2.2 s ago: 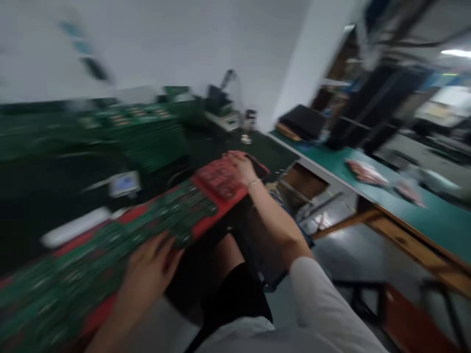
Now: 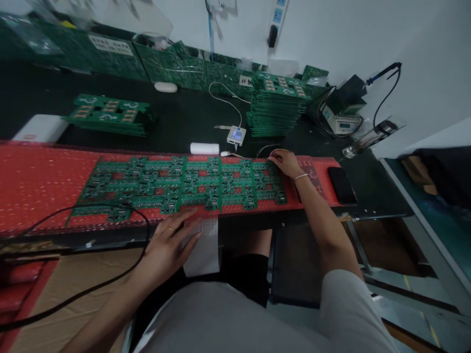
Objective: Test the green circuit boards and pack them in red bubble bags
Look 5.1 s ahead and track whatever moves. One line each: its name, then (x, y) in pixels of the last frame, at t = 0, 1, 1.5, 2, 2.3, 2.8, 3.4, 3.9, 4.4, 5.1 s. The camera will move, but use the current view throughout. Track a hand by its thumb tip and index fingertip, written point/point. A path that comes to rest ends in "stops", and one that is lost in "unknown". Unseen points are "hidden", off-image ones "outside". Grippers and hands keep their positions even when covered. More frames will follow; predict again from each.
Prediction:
test probe cable: (269, 155) (271, 155) (271, 154) (276, 149) (277, 147) (277, 147) (283, 178) (280, 179) (280, 180) (289, 176)
left hand: (195, 233)/(203, 221) (202, 236)/(205, 237) (201, 235)/(206, 237) (266, 166)/(269, 170) (267, 166)/(267, 168) (267, 173)/(269, 174) (264, 187)/(269, 175) (208, 233)/(213, 227) (207, 235)/(209, 234) (252, 211)/(254, 215)
right hand: (268, 157)/(269, 159) (269, 156)/(272, 158) (268, 156)/(271, 158) (275, 147)/(276, 154) (276, 147)/(276, 154) (277, 146)/(277, 153) (278, 182)/(278, 186) (275, 184)/(277, 184) (276, 184)/(279, 185) (285, 178)/(285, 181)

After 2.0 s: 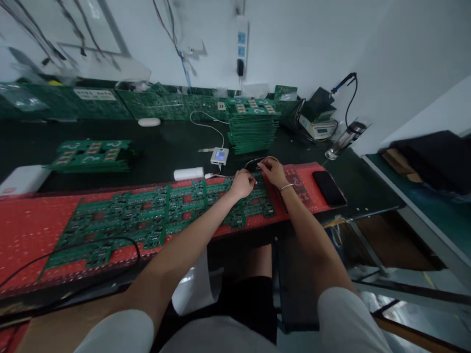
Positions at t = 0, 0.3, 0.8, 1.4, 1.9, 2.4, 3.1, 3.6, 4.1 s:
test probe cable: (260, 162) (260, 160) (261, 161) (270, 189) (268, 191) (268, 191) (275, 186) (279, 183) (279, 183)
left hand: (253, 180)/(257, 183) (254, 179)/(255, 182) (255, 186)/(258, 187) (252, 201)/(256, 188) (199, 260)/(204, 252) (199, 262)/(202, 260) (241, 229)/(244, 232) (268, 206)/(267, 209) (270, 215)/(272, 211)
right hand: (258, 160)/(262, 167) (258, 161)/(261, 167) (259, 159)/(262, 166) (264, 194)/(267, 197) (263, 196)/(266, 196) (264, 196)/(268, 197) (271, 189)/(273, 191) (274, 185)/(277, 190) (275, 184)/(277, 188)

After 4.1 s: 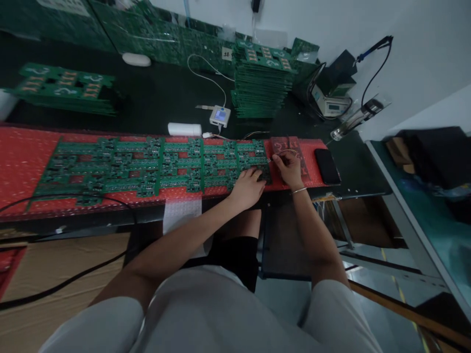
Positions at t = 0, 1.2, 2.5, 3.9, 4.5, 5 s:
test probe cable: (277, 154) (249, 155) (256, 155) (236, 135) (225, 137) (224, 137)
left hand: (263, 184)/(266, 181) (188, 217)/(192, 213) (233, 160)/(237, 164) (236, 176)/(239, 166) (186, 213)/(192, 210) (194, 218)/(196, 216)
right hand: (274, 154)/(274, 160) (249, 164)/(247, 162) (254, 161)/(254, 158) (231, 136)/(239, 143) (222, 138)/(230, 143) (220, 139)/(229, 145)

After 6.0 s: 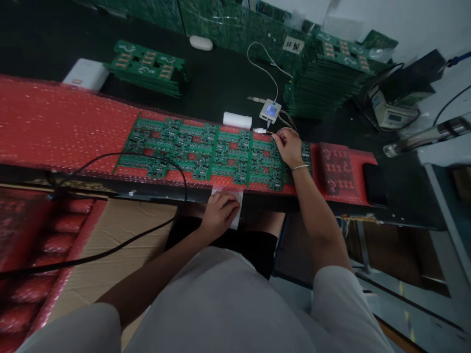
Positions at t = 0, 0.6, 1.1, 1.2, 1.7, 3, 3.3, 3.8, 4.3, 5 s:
test probe cable: (274, 132) (277, 132) (282, 129) (282, 129) (281, 158) (276, 163) (276, 163) (277, 163) (282, 163) (282, 163)
left hand: (238, 205)/(240, 207) (257, 166)/(260, 169) (270, 145)/(268, 144) (270, 146)/(269, 144) (264, 158)/(274, 152) (211, 204)/(213, 203) (210, 204)/(213, 201) (210, 208)/(215, 202) (209, 205)/(210, 207) (209, 205)/(211, 206)
right hand: (273, 134)/(276, 140) (275, 132)/(278, 138) (281, 128)/(282, 135) (281, 128)/(282, 135) (277, 159)/(281, 165) (272, 168)/(276, 173) (272, 168)/(276, 173) (272, 168)/(276, 173) (278, 167)/(280, 171) (279, 167)/(280, 170)

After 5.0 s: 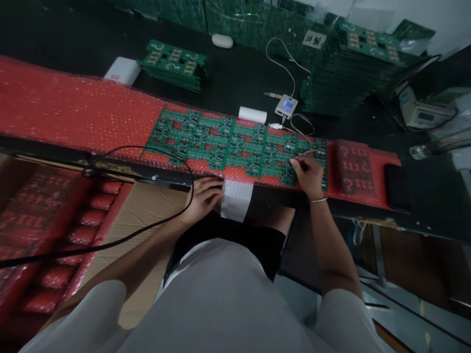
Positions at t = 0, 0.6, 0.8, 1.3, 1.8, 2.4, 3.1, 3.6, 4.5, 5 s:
test probe cable: (296, 157) (299, 155) (300, 154) (301, 152) (283, 146) (277, 149) (278, 149) (278, 149) (285, 148) (288, 148)
left hand: (221, 193)/(223, 195) (282, 175)/(284, 178) (284, 175)/(284, 178) (281, 185)/(287, 182) (271, 198)/(276, 188) (227, 196)/(229, 192) (223, 194)/(227, 193) (222, 194)/(226, 195) (224, 194)/(227, 195) (242, 160)/(244, 163)
right hand: (292, 160)/(293, 164) (295, 157)/(294, 162) (295, 157)/(295, 162) (295, 154)/(295, 158) (277, 155)/(274, 156) (274, 156)/(273, 155) (274, 156)/(273, 155) (275, 156)/(274, 156) (279, 155)/(279, 155) (281, 153)/(281, 154)

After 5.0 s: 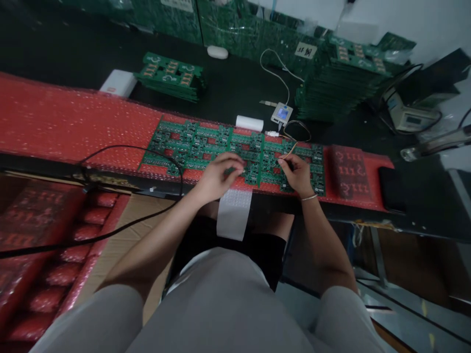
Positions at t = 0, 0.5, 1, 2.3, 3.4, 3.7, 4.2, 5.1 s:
test probe cable: (286, 155) (287, 154) (290, 152) (256, 127) (257, 126) (257, 126) (256, 126) (265, 126)
left hand: (241, 169)/(243, 172) (268, 153)/(269, 157) (266, 150)/(273, 151) (225, 208)/(228, 203) (234, 180)/(235, 182) (248, 143)/(249, 146) (248, 145)/(253, 145) (246, 159)/(250, 152)
right hand: (279, 160)/(279, 161) (281, 159)/(280, 161) (284, 157)/(281, 156) (252, 131)/(253, 134) (252, 131)/(252, 134) (252, 131)/(252, 134) (252, 131)/(250, 134) (257, 132)/(258, 138)

